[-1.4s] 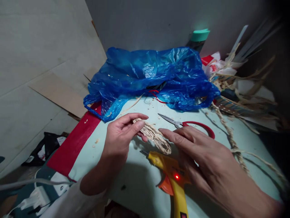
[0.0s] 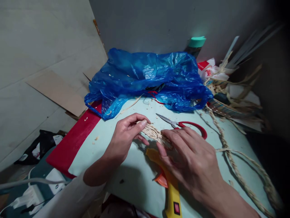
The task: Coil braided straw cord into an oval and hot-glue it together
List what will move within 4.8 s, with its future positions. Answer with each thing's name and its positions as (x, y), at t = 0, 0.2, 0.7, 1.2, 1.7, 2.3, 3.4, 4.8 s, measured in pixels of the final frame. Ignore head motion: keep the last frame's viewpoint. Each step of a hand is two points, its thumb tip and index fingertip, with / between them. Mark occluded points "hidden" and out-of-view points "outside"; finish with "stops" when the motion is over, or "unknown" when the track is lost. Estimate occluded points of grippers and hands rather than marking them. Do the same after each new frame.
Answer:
oval coil of braided straw cord: (154, 134) (158, 131) (158, 139) (157, 141) (157, 143) (158, 145) (159, 141) (161, 129)
left hand: (150, 120)/(151, 124) (134, 109)/(137, 108) (145, 132)/(150, 118) (157, 145)/(162, 134) (157, 147)/(163, 139) (158, 150)/(166, 148) (162, 152)/(171, 127) (174, 136)/(176, 132)
right hand: (160, 142)/(162, 137) (165, 139)/(166, 134) (171, 147)/(170, 139) (169, 149)/(167, 140) (167, 150)/(167, 144) (167, 146)/(163, 147) (172, 145)/(167, 148) (177, 138)/(173, 136)

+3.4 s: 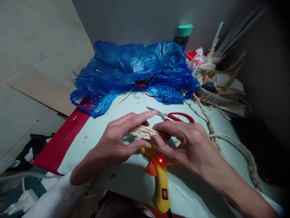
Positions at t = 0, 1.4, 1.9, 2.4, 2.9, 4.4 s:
oval coil of braided straw cord: (145, 133) (146, 120) (147, 117) (146, 117) (145, 120) (142, 129)
left hand: (148, 143)/(154, 117) (157, 125)/(159, 122) (158, 129)/(155, 125) (160, 133)/(154, 119) (158, 136)/(154, 126) (147, 134)/(150, 116)
right hand: (157, 136)/(153, 139) (160, 128)/(158, 126) (162, 125)/(156, 130) (162, 126)/(155, 126) (163, 128)/(154, 128) (157, 134)/(151, 126)

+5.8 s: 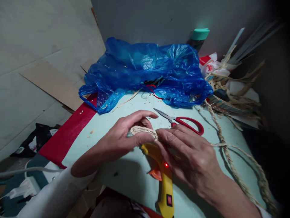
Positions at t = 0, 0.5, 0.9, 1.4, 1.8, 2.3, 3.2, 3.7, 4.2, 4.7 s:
oval coil of braided straw cord: (145, 132) (145, 130) (144, 131) (144, 131) (144, 133) (147, 133) (164, 120) (165, 118) (169, 106) (165, 118)
left hand: (157, 136)/(158, 121) (157, 133)/(154, 120) (155, 134)/(154, 123) (156, 135)/(152, 124) (156, 140)/(151, 129) (148, 117)/(154, 119) (143, 115)/(146, 127) (150, 118)/(152, 123) (129, 100)/(128, 110) (159, 117)/(157, 122)
right hand: (161, 141)/(158, 135) (161, 140)/(160, 133) (159, 140)/(156, 137) (156, 140)/(155, 139) (156, 139)/(154, 140) (157, 139)/(154, 135) (167, 130)/(172, 121) (173, 127)/(176, 113) (189, 120)/(184, 109) (178, 126)/(180, 112)

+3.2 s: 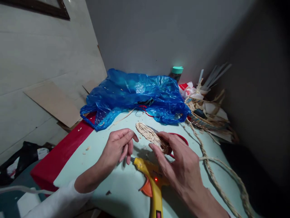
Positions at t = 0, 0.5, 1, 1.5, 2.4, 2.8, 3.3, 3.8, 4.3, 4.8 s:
oval coil of braided straw cord: (151, 136) (151, 134) (153, 125) (150, 134) (156, 131) (154, 135) (151, 136) (149, 136) (151, 135) (150, 133)
left hand: (135, 131)/(137, 142) (141, 134)/(142, 139) (124, 120)/(123, 128) (144, 133)/(144, 137) (122, 119)/(119, 129) (136, 127)/(138, 130) (139, 133)/(139, 143) (135, 126)/(122, 139) (133, 125)/(132, 126) (134, 127)/(136, 131)
right hand: (153, 144)/(157, 136) (157, 141)/(160, 130) (164, 135)/(165, 127) (159, 140)/(162, 129) (164, 142)/(168, 130) (163, 149)/(167, 140) (160, 148)/(165, 138) (157, 147)/(161, 136) (157, 146)/(162, 135) (157, 144)/(162, 133)

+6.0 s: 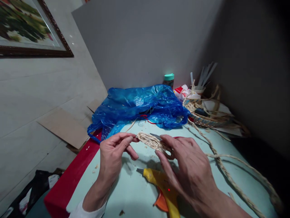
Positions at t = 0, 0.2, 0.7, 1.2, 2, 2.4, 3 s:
oval coil of braided straw cord: (152, 142) (151, 142) (149, 145) (144, 149) (152, 152) (146, 143) (147, 150)
left hand: (132, 135)/(134, 136) (127, 132)/(129, 147) (140, 140)/(143, 139) (137, 141)/(138, 144) (147, 153)/(154, 144) (140, 146)/(144, 139) (150, 153)/(151, 147)
right hand: (159, 150)/(161, 139) (159, 150)/(160, 139) (157, 153)/(157, 143) (153, 156)/(152, 152) (155, 157)/(157, 137) (171, 146)/(170, 142) (158, 150)/(156, 145)

